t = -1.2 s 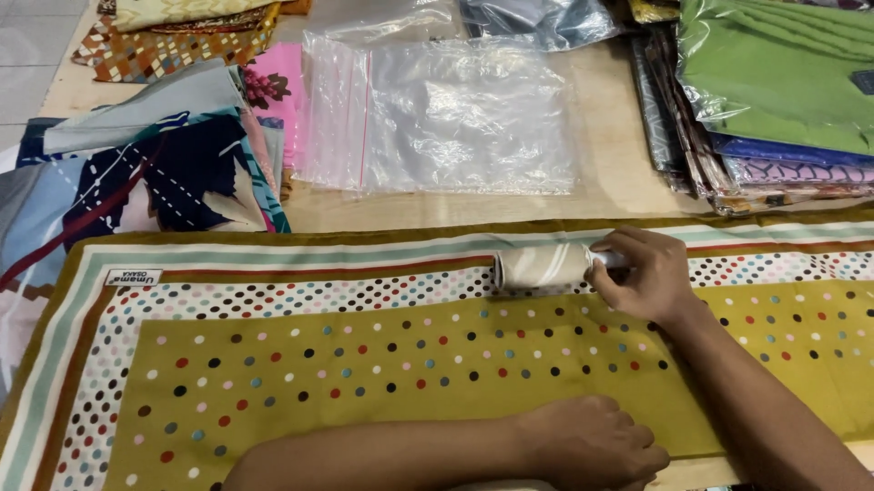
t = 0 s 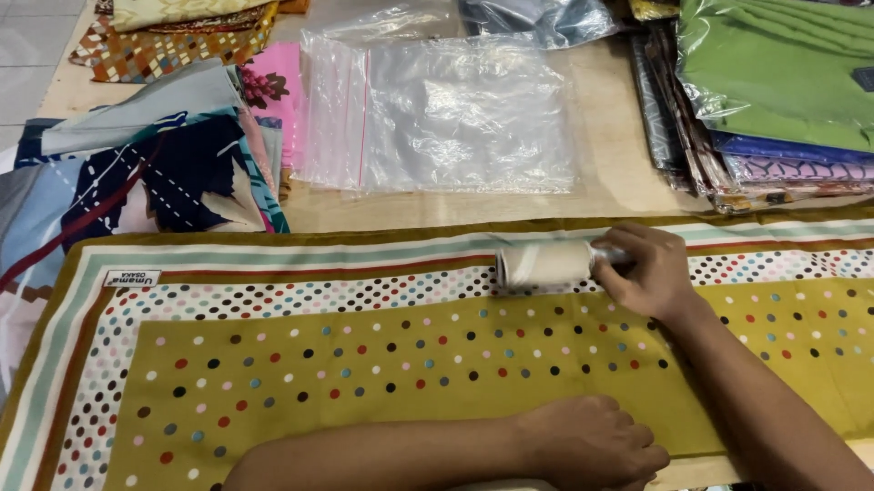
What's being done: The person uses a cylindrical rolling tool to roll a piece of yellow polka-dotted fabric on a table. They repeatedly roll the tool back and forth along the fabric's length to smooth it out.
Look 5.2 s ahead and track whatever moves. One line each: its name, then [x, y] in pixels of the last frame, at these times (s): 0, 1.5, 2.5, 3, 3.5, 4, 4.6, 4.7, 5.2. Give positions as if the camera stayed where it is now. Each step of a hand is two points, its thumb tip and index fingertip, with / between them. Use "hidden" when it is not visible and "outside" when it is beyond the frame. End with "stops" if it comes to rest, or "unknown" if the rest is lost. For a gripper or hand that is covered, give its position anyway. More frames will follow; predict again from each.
white lint roller: [550, 263] [558, 255] [561, 283] [553, 271] [552, 233] [553, 233] [534, 252] [533, 248] [521, 252]
right hand: [597, 264]/[594, 244] [598, 261]/[599, 235] [607, 277]/[599, 260] [601, 270]/[597, 246] [599, 244]/[599, 224] [602, 245]/[602, 224] [582, 265]/[579, 239] [579, 261]/[581, 237] [568, 269]/[568, 242]

